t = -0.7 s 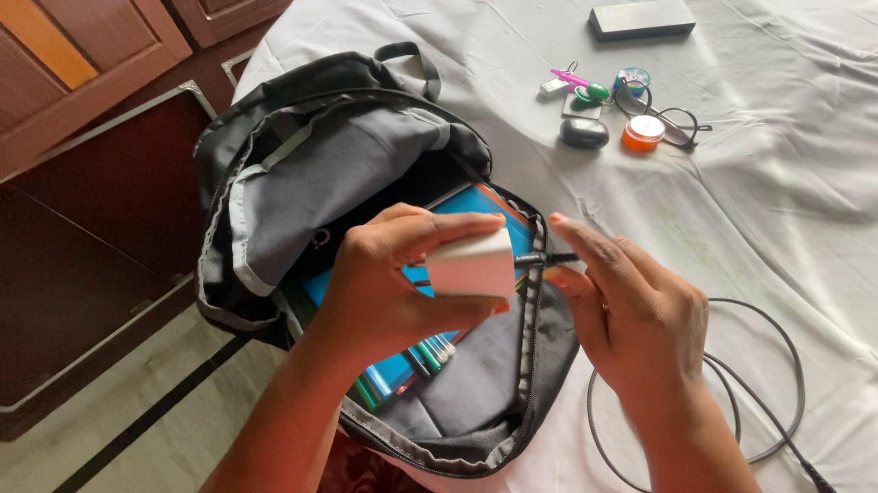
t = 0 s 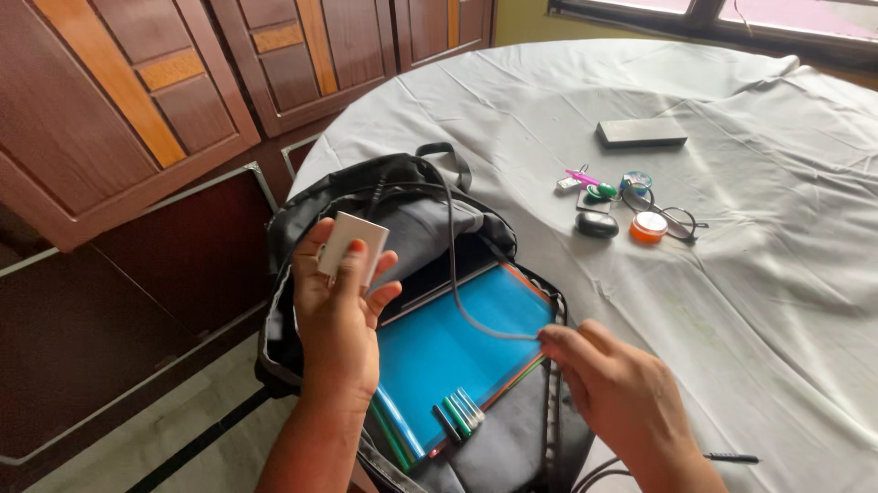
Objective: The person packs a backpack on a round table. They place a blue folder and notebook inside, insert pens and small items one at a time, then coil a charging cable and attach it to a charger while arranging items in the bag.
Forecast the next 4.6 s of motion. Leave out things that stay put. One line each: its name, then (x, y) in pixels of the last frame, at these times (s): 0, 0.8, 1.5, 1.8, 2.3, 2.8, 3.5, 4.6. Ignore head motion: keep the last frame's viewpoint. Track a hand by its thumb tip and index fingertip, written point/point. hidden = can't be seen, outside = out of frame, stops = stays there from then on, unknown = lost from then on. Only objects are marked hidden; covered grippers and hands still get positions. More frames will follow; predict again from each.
white charger adapter: (353, 248) (514, 318) (496, 319) (506, 337) (586, 412) (552, 469) (515, 410) (447, 369)
black charging cable: (528, 337) (560, 343) (576, 343) (585, 362) (620, 406) (632, 445) (576, 323) (586, 355)
left hand: (354, 253)/(339, 229) (478, 298)/(512, 281) (499, 336)/(507, 281) (504, 354)/(520, 300) (594, 391)/(593, 347) (606, 397)/(589, 415) (561, 320)/(586, 315) (559, 312)/(565, 255)
right hand: (557, 358)/(548, 336) (574, 355)/(586, 343) (586, 346)/(631, 331) (598, 348)/(618, 312) (623, 363)/(615, 352) (606, 372)/(623, 353) (620, 345)/(614, 319) (568, 369)/(604, 317)

